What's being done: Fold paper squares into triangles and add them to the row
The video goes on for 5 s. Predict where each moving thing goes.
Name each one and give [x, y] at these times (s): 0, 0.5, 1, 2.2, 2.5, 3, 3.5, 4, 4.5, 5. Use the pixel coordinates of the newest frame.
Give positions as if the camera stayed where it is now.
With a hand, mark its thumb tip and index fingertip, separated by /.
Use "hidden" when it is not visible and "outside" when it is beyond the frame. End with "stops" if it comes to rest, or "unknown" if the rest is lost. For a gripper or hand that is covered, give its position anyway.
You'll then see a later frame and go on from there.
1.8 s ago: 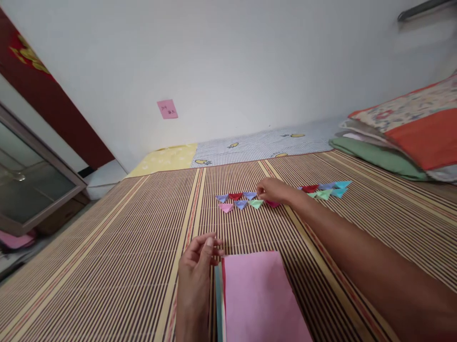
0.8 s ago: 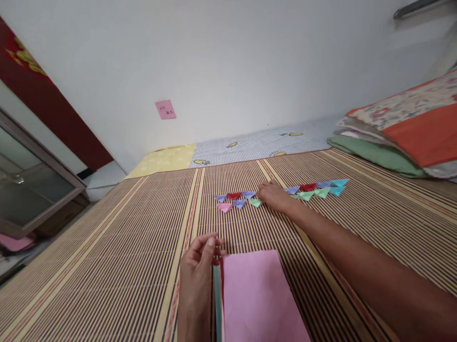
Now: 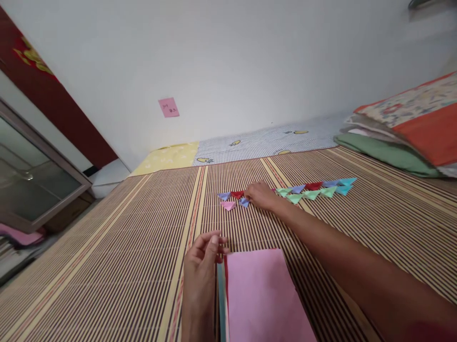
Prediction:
right hand: [246, 200]/[246, 195] [247, 201]/[247, 195] [237, 200]/[237, 200] [291, 192]/[287, 194] [303, 185]/[306, 184] [296, 191]/[299, 187] [295, 190]/[299, 186] [280, 196]/[283, 192] [280, 194]/[283, 189] unknown

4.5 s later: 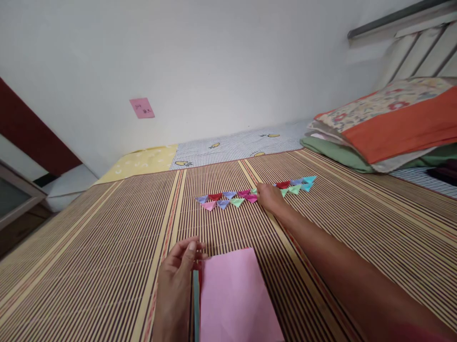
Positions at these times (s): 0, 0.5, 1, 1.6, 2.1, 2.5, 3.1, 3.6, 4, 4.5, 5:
pink paper square: [236, 295] [236, 295] [236, 295] [236, 295] [236, 295] [236, 295] [236, 295] [236, 295] [230, 308] [231, 284] [240, 242]
left hand: [197, 240]/[199, 239] [196, 240]/[199, 239] [198, 240]/[200, 240] [197, 240]/[199, 240] [197, 240]/[199, 240] [196, 240]/[199, 240] [198, 240]/[199, 241] [194, 239]/[196, 240] [220, 261]/[225, 263] [206, 248]/[211, 247] [219, 231]/[219, 220]

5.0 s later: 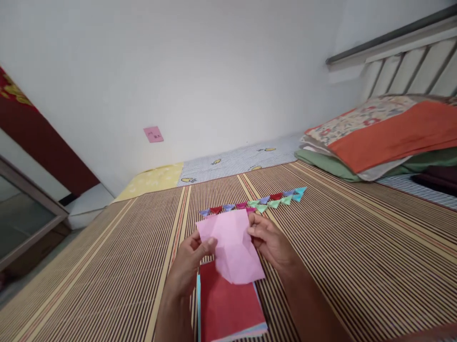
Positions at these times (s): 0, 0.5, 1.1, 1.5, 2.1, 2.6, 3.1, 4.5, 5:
pink paper square: [231, 245] [241, 232] [242, 248] [239, 259] [228, 244] [220, 240] [217, 234] [229, 237] [238, 264]
left hand: [214, 237]/[216, 229] [224, 223]/[225, 221] [211, 241]/[214, 243] [229, 252]/[225, 261] [223, 241]/[226, 251] [232, 242]/[230, 261] [224, 239]/[235, 248] [227, 242]/[230, 247] [230, 246]/[233, 256]
right hand: [247, 228]/[251, 230] [252, 222]/[253, 223] [258, 233]/[254, 235] [248, 229]/[238, 228] [237, 245]/[239, 244] [241, 238]/[241, 234] [238, 242]/[236, 247] [231, 239]/[235, 243] [235, 249]/[232, 251]

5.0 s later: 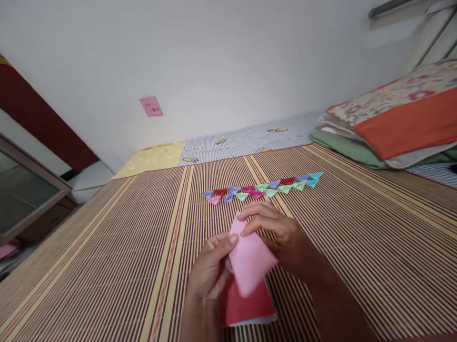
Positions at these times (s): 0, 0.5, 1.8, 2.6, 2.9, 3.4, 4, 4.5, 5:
pink paper square: [249, 255] [223, 224] [239, 225] [233, 235] [239, 236] [238, 237] [235, 241] [237, 238] [225, 232]
left hand: [239, 234]/[241, 244] [222, 224]/[225, 225] [240, 233]/[234, 237] [229, 228]/[227, 227] [232, 229]/[228, 227] [228, 228]/[227, 225] [223, 221]/[230, 220] [233, 228]/[227, 219] [218, 222]/[215, 213]
right hand: [246, 238]/[243, 241] [236, 236]/[237, 243] [240, 223]/[240, 225] [242, 220]/[241, 230] [238, 226]/[242, 231] [238, 230]/[244, 238] [240, 225]/[229, 229] [236, 226]/[226, 222] [234, 224]/[240, 239]

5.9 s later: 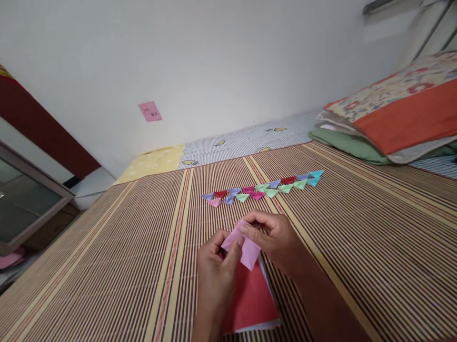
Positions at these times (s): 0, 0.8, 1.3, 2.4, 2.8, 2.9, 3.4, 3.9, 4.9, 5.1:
pink paper square: [243, 243] [246, 240] [243, 240] [244, 246] [238, 246] [239, 245] [241, 256] [230, 246] [225, 245] [224, 247]
left hand: [243, 237]/[240, 249] [240, 236]/[229, 238] [233, 235]/[230, 241] [242, 237]/[234, 239] [231, 233]/[229, 236] [237, 234]/[229, 231] [238, 245]/[236, 238] [221, 234]/[224, 229] [215, 228]/[224, 228] [214, 228]/[224, 230]
right hand: [241, 226]/[238, 230] [247, 216]/[245, 227] [245, 218]/[244, 230] [244, 221]/[249, 234] [237, 231]/[254, 242] [238, 229]/[257, 240] [238, 226]/[255, 240] [238, 233]/[249, 253] [235, 252]/[225, 240] [230, 252]/[225, 247]

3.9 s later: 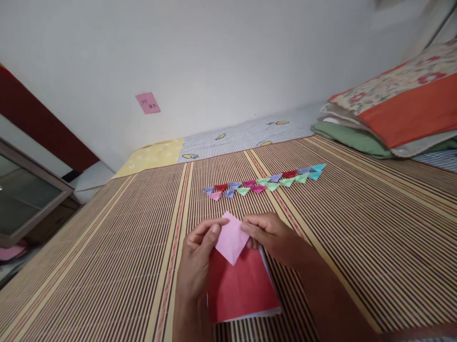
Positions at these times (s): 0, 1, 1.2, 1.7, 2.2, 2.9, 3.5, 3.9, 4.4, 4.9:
pink paper square: [231, 237] [226, 237] [226, 238] [228, 237] [229, 239] [224, 236] [227, 236] [231, 238] [235, 238] [237, 246]
left hand: [222, 226]/[225, 221] [216, 220]/[226, 220] [215, 220]/[225, 222] [230, 234]/[228, 233] [231, 231]/[230, 240] [228, 227]/[221, 235] [228, 224]/[221, 237] [233, 226]/[224, 239] [229, 224]/[222, 224] [237, 234]/[232, 245]
right hand: [240, 225]/[250, 245] [236, 243]/[227, 232] [231, 243]/[226, 239] [234, 227]/[240, 234] [238, 225]/[243, 233] [234, 223]/[242, 236] [237, 222]/[244, 234] [235, 222]/[236, 221] [235, 218]/[238, 230] [232, 227]/[238, 236]

